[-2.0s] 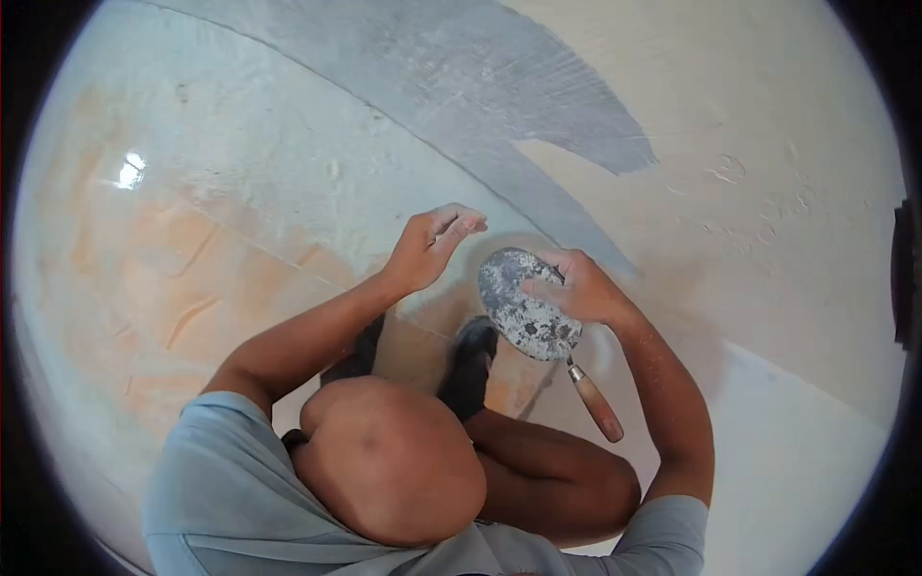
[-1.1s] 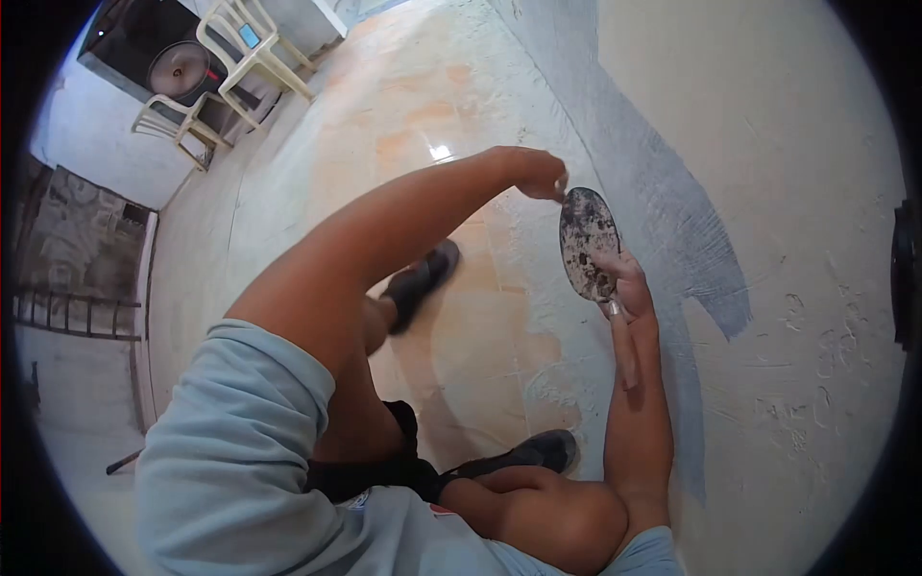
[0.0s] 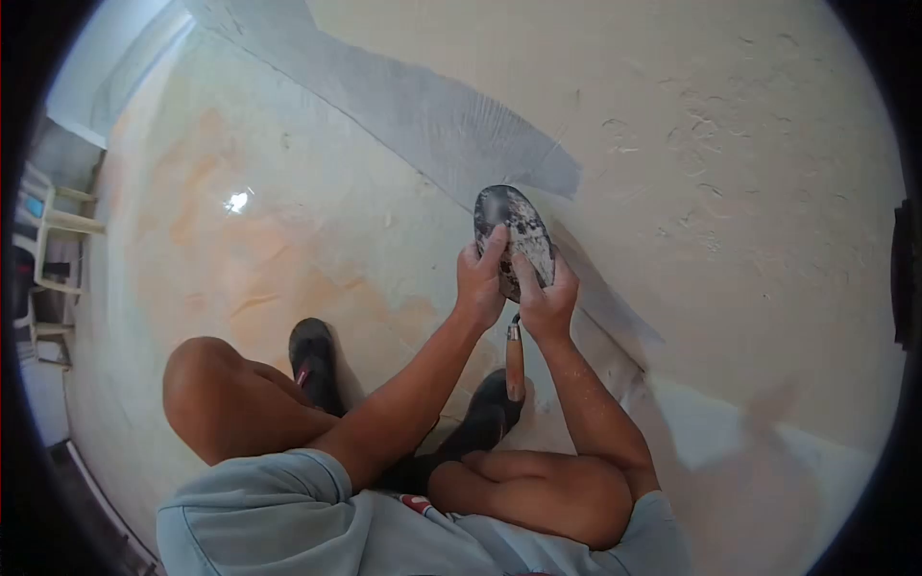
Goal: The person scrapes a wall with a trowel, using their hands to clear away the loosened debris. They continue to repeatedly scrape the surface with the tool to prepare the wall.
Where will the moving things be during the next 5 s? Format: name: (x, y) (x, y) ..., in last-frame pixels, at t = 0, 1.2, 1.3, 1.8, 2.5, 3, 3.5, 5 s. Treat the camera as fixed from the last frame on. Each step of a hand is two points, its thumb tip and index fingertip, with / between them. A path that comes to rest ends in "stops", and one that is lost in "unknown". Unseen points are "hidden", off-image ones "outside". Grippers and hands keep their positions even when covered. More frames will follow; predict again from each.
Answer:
oval trowel with wooden handle: (516, 256) (536, 253) (537, 251) (530, 240) (542, 268) (588, 297) (587, 294) (573, 288)
left hand: (497, 227)/(512, 231) (531, 222)/(547, 235) (528, 216)/(544, 230) (516, 204)/(535, 227) (517, 226)/(548, 227) (575, 256)/(599, 254) (588, 245)/(608, 262) (571, 238)/(593, 255)
right hand: (518, 256)/(522, 246) (541, 254)/(547, 242) (541, 249)/(544, 238) (536, 239)/(546, 228) (580, 271)/(576, 240) (611, 289)/(620, 239) (613, 278)/(608, 240) (595, 248)/(587, 229)

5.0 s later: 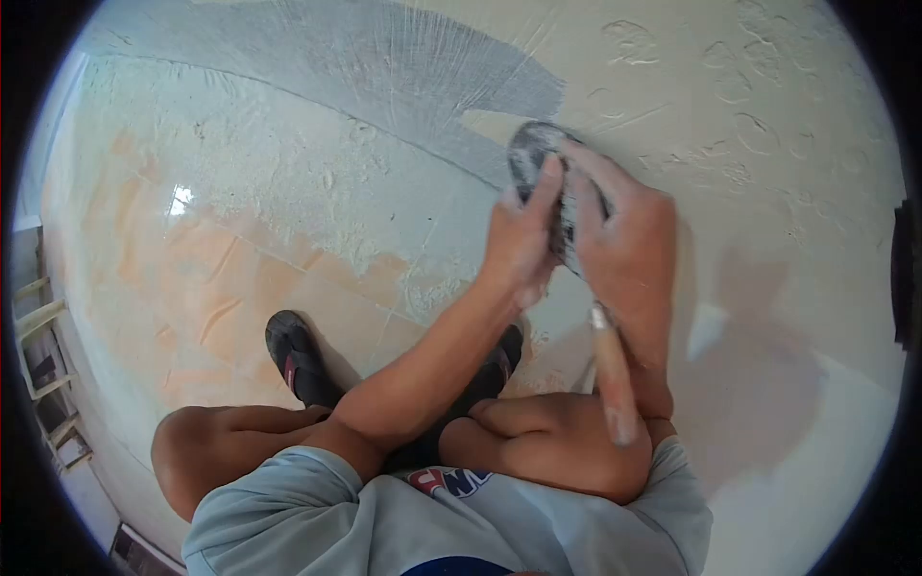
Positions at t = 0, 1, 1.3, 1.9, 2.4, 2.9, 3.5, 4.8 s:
right hand: (586, 171)/(571, 150) (591, 180)/(579, 153) (588, 181)/(569, 169) (586, 183)/(563, 168) (591, 186)/(573, 176) (586, 186)/(568, 174) (567, 182)/(550, 174) (573, 182)/(557, 175)

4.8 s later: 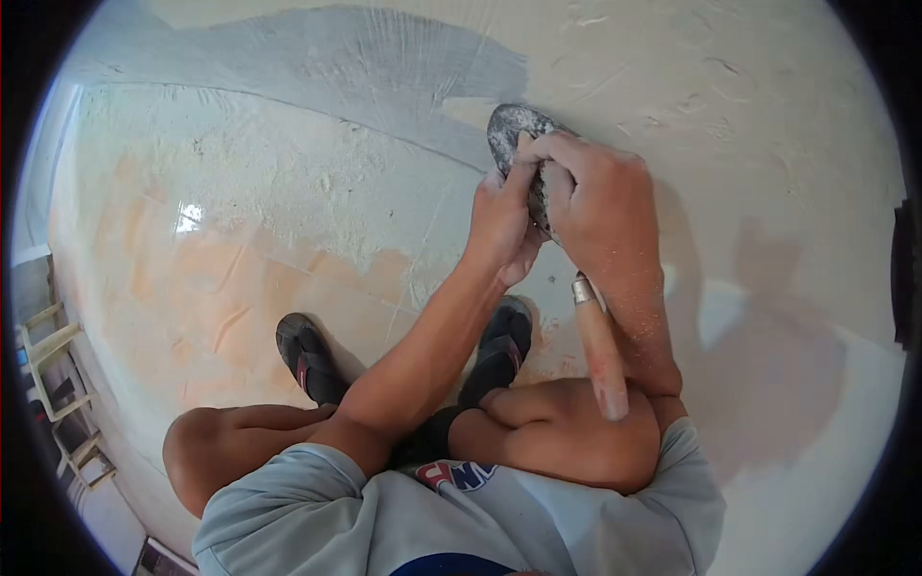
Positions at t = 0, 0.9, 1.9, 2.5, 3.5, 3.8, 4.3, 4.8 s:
oval trowel with wooden handle: (542, 193) (526, 192) (530, 193) (544, 196) (501, 176) (532, 188) (528, 183) (538, 176)
left hand: (514, 136)/(544, 155) (509, 136)/(537, 154) (517, 139)/(539, 158) (526, 138)/(550, 159) (494, 131)/(522, 145) (512, 133)/(541, 146) (508, 128)/(540, 138) (495, 125)/(540, 135)
right hand: (553, 157)/(537, 152) (532, 152)/(517, 150) (542, 150)/(522, 148) (546, 154)/(530, 154) (511, 139)/(497, 142) (536, 143)/(518, 143) (535, 139)/(527, 136) (547, 244)/(549, 216)

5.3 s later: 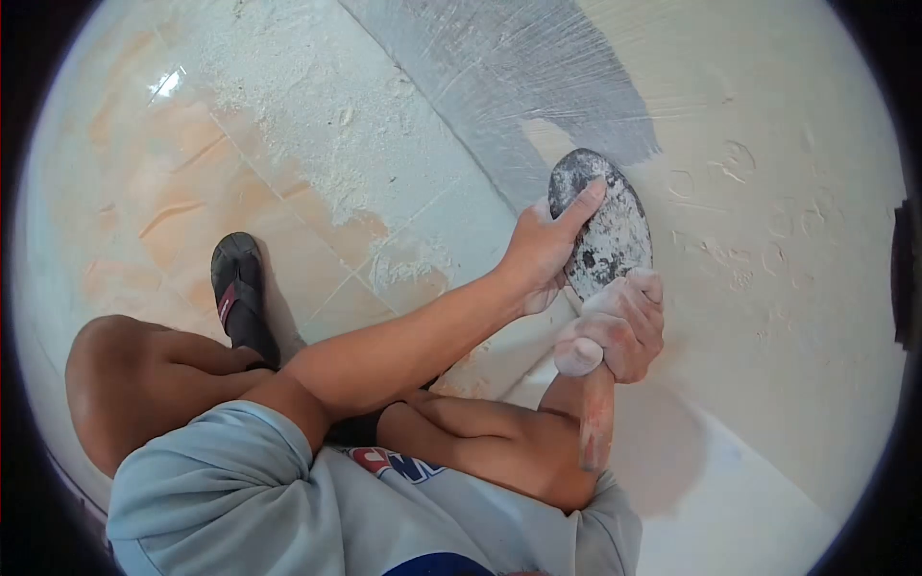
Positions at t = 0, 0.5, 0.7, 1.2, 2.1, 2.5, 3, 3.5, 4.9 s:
oval trowel with wooden handle: (602, 242) (598, 248) (587, 248) (586, 247) (562, 226) (581, 249) (569, 238) (554, 225) (560, 224)
left hand: (596, 181)/(606, 198) (606, 196)/(603, 203) (600, 197)/(598, 200) (594, 189)/(592, 205) (569, 181)/(569, 192) (589, 197)/(585, 199) (580, 186)/(577, 194) (569, 178)/(567, 184) (567, 170)/(571, 183)
right hand: (589, 342)/(588, 325) (596, 324)/(592, 323) (570, 310)/(574, 313) (563, 296)/(578, 322) (544, 273)/(562, 303) (558, 304)/(569, 324) (547, 284)/(560, 308) (529, 272)/(541, 293) (532, 272)/(553, 297)

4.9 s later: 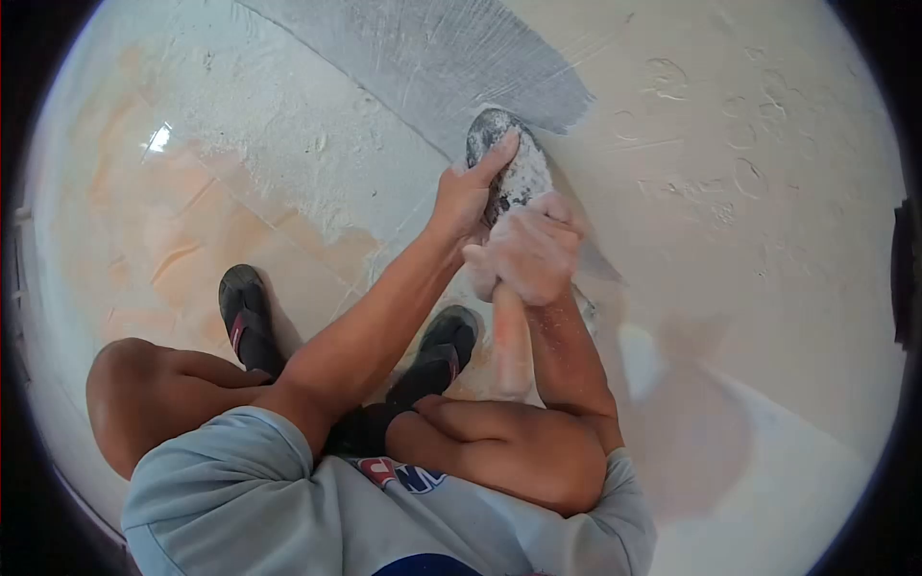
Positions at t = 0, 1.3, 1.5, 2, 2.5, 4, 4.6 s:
oval trowel with wooden handle: (513, 190) (545, 216) (533, 204) (516, 196) (519, 199) (494, 177) (494, 176)
left hand: (515, 140)/(526, 153) (548, 157)/(551, 163) (532, 150)/(542, 162) (520, 148)/(531, 164) (514, 134)/(527, 157) (506, 138)/(517, 151) (497, 135)/(513, 160)
right hand: (483, 237)/(515, 261) (499, 268)/(538, 299) (482, 260)/(530, 295) (464, 249)/(510, 284) (462, 250)/(514, 288) (450, 229)/(481, 252) (441, 218)/(481, 252)

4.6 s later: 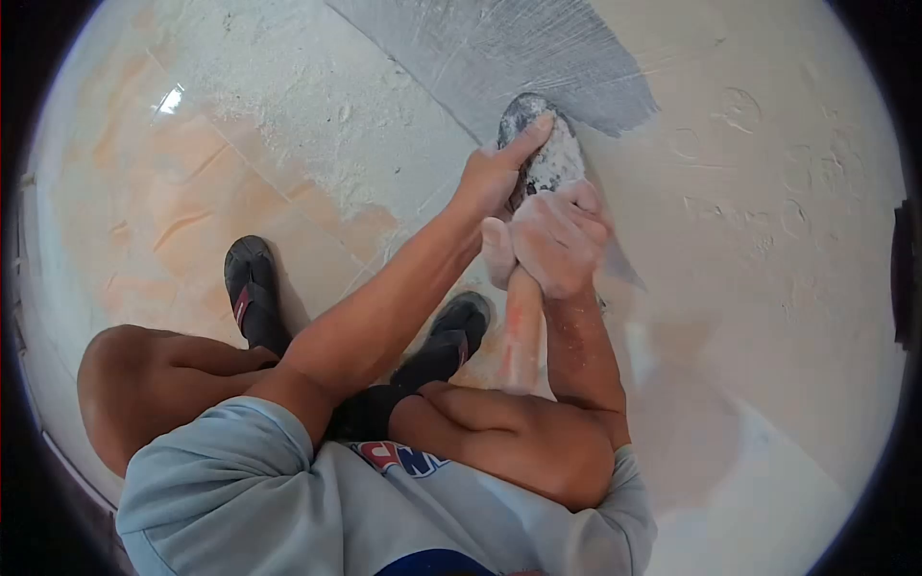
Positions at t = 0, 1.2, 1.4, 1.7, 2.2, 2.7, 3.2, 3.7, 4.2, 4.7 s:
oval trowel with wooden handle: (543, 171) (555, 186) (559, 191) (556, 189) (533, 172) (562, 205) (555, 200) (544, 192) (537, 190) (534, 177)
left hand: (547, 128)/(557, 155) (558, 137)/(561, 159) (562, 140)/(561, 162) (558, 133)/(560, 156) (533, 121)/(537, 149) (554, 145)/(554, 157) (555, 145)/(555, 154) (547, 147)/(550, 151) (533, 143)/(546, 146) (547, 127)/(564, 143)
right hand: (490, 212)/(528, 252) (505, 233)/(542, 273) (509, 238)/(549, 282) (505, 233)/(545, 274) (515, 233)/(519, 228) (569, 174)/(572, 161) (560, 158)/(575, 150) (567, 159)/(588, 124) (558, 158)/(576, 132) (555, 155)/(570, 128)

